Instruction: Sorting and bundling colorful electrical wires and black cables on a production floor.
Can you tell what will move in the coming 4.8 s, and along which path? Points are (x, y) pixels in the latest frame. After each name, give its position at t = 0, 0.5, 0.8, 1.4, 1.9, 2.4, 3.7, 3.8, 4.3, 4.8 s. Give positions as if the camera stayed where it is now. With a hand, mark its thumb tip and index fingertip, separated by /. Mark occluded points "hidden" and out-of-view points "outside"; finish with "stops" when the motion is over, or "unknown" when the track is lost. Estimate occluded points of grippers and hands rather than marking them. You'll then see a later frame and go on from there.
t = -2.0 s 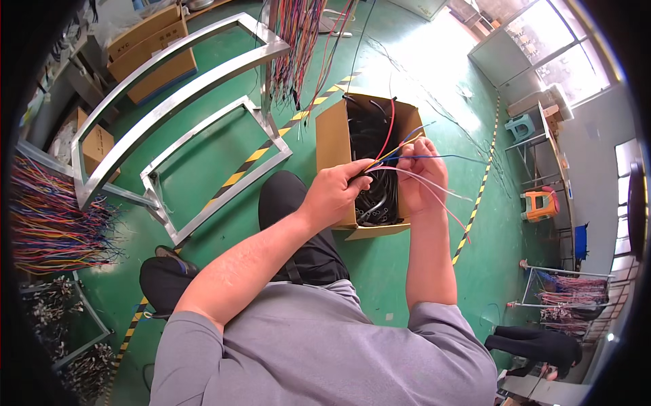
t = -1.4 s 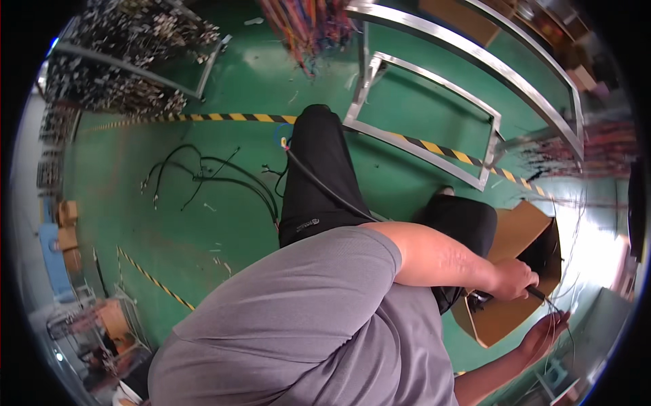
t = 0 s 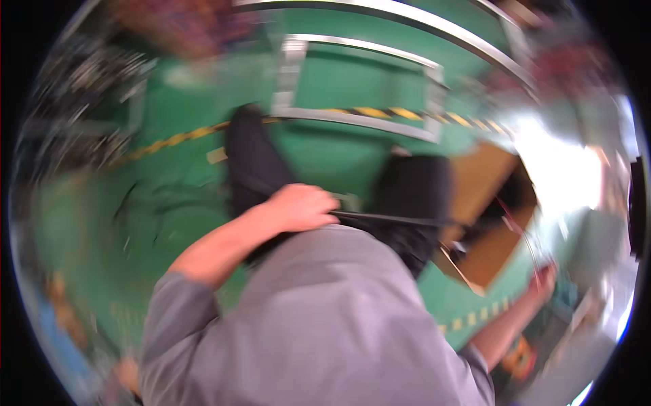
black sleeved cable with colored wire ends: (376, 217) (454, 222) (504, 226) (517, 232) (514, 233) (278, 192) (509, 226) (509, 228) (277, 193) (437, 219)
left hand: (331, 222)/(327, 210) (434, 227)/(433, 223) (507, 225)/(506, 229) (510, 229)/(517, 230) (509, 232)/(514, 233) (510, 249)/(514, 246) (506, 226)/(511, 227) (506, 228)/(510, 229) (515, 230)/(518, 221) (407, 238)/(426, 207)
right hand: (552, 264)/(550, 257) (554, 262)/(554, 257) (583, 278)/(586, 269) (543, 243)/(546, 235) (533, 253)/(537, 247) (550, 261)/(551, 260) (535, 240)/(539, 238) (542, 242)/(544, 242) (542, 254)/(537, 248) (529, 216)/(522, 210)

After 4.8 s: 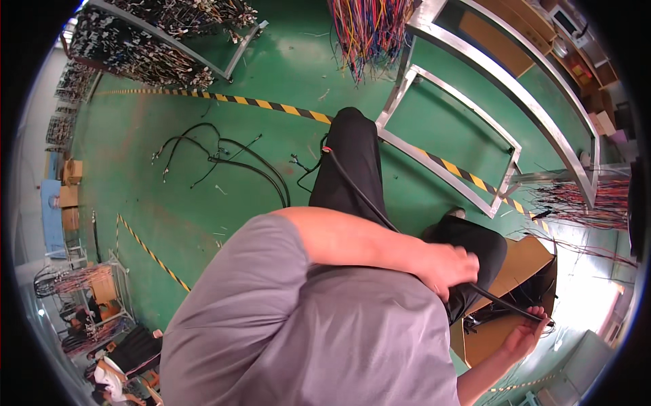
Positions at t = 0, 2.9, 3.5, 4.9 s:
black sleeved cable with colored wire ends: (476, 289) (194, 151) (174, 165) (235, 174)
left hand: (449, 294)/(476, 274) (122, 145)/(117, 143) (248, 179)/(254, 162) (309, 246)/(309, 244)

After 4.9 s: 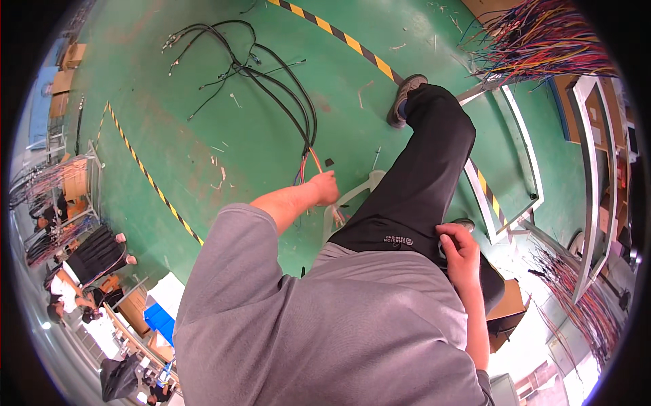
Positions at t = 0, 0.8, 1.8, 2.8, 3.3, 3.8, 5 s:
black sleeved cable with colored wire ends: (280, 91) (365, 150) stops
black harness with long multicolored wires: hidden hidden hidden hidden hidden (577, 310) (503, 277)
left hand: (328, 199)/(327, 197) (317, 151)/(324, 147) (445, 116)/(447, 99) (446, 119)/(448, 104) (440, 123)/(443, 108) (569, 298)/(564, 294) (297, 53)/(306, 47)
right hand: (443, 238)/(441, 229) (485, 305)/(489, 301) unknown

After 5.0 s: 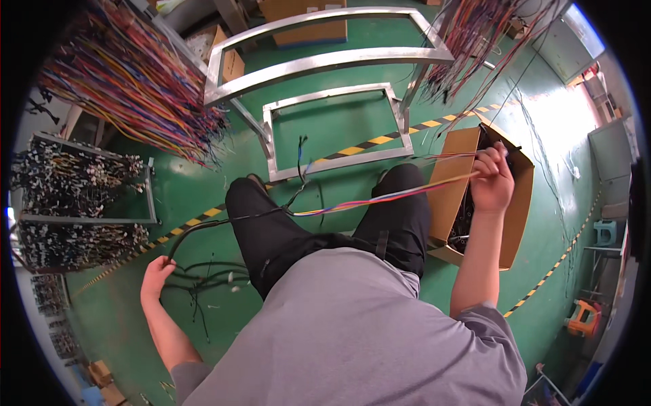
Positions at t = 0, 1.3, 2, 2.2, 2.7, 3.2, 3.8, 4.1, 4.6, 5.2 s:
black harness with long multicolored wires: (295, 213) (375, 252) (397, 218) (391, 215) (375, 212) (381, 253) (400, 259) (403, 263) (402, 262) (393, 258)
left hand: (172, 268)/(172, 262) (340, 234)/(333, 227) (362, 185)/(369, 167) (347, 184)/(350, 161) (299, 177)/(300, 171) (309, 188)/(309, 178) (379, 181)/(385, 183) (396, 190)/(400, 195) (392, 260)/(396, 246) (388, 250)/(386, 254)
right hand: (502, 153)/(500, 145) (590, 239)/(584, 231) (398, 229)/(393, 232) (394, 225)/(387, 227) (371, 218)/(366, 215) (362, 195)/(351, 191) (444, 217)/(442, 213) (430, 271)/(433, 267) (421, 272)/(425, 265) (406, 261)/(408, 257)

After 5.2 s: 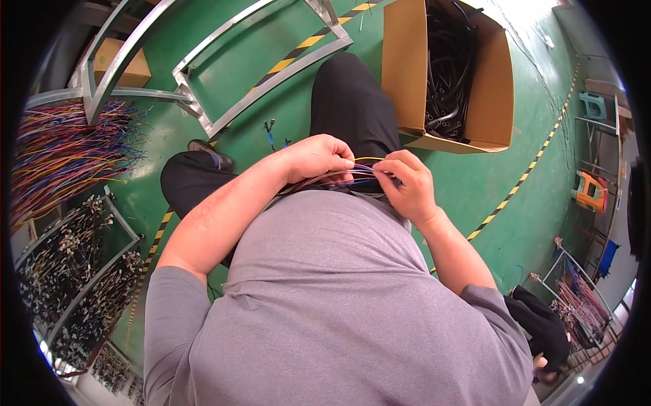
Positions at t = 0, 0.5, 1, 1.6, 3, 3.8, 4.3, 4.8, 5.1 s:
black harness with long multicolored wires: (361, 173) (358, 172) (363, 176) (357, 177) (298, 159) (283, 174) (278, 171) (266, 167) (268, 169)
left hand: (352, 165)/(351, 169) (354, 170)/(352, 172) (350, 182)/(351, 171) (374, 171)/(378, 137) (283, 145)/(295, 138) (276, 152)/(288, 143) (262, 155)/(289, 157) (255, 153)/(274, 154) (262, 156)/(276, 158)
right hand: (379, 173)/(379, 167) (369, 185)/(369, 181) (489, 146)/(488, 144) (606, 150)/(586, 125) (284, 78)/(273, 89) (267, 104)/(282, 104) (261, 103)/(254, 112) (261, 132)/(255, 132) (264, 135)/(265, 141)

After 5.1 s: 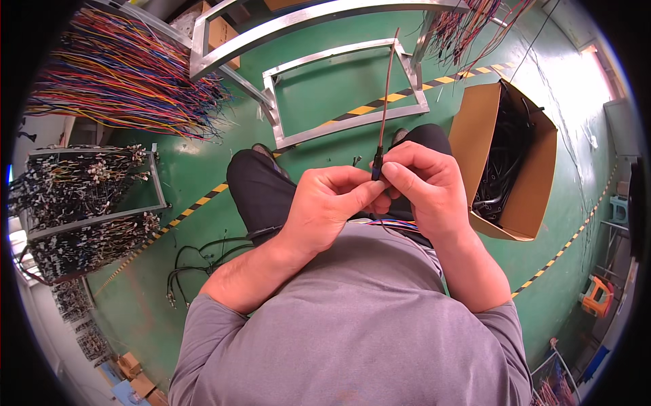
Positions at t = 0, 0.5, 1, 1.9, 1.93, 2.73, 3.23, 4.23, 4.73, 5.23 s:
left hand: (376, 182)/(382, 188) (376, 185)/(386, 190) (376, 192)/(386, 188) (373, 184)/(376, 173) (374, 185)/(376, 173) (366, 184)/(385, 197) (373, 182)/(378, 183) (365, 165)/(372, 178) (354, 161)/(362, 182) (356, 165)/(363, 191)
right hand: (387, 167)/(383, 172) (390, 167)/(385, 170) (390, 175)/(387, 176) (392, 178)/(394, 176) (392, 181)/(394, 178) (392, 178)/(391, 177) (384, 179)/(390, 179) (396, 171)/(399, 172) (392, 180)/(394, 182) (394, 191)/(398, 193)

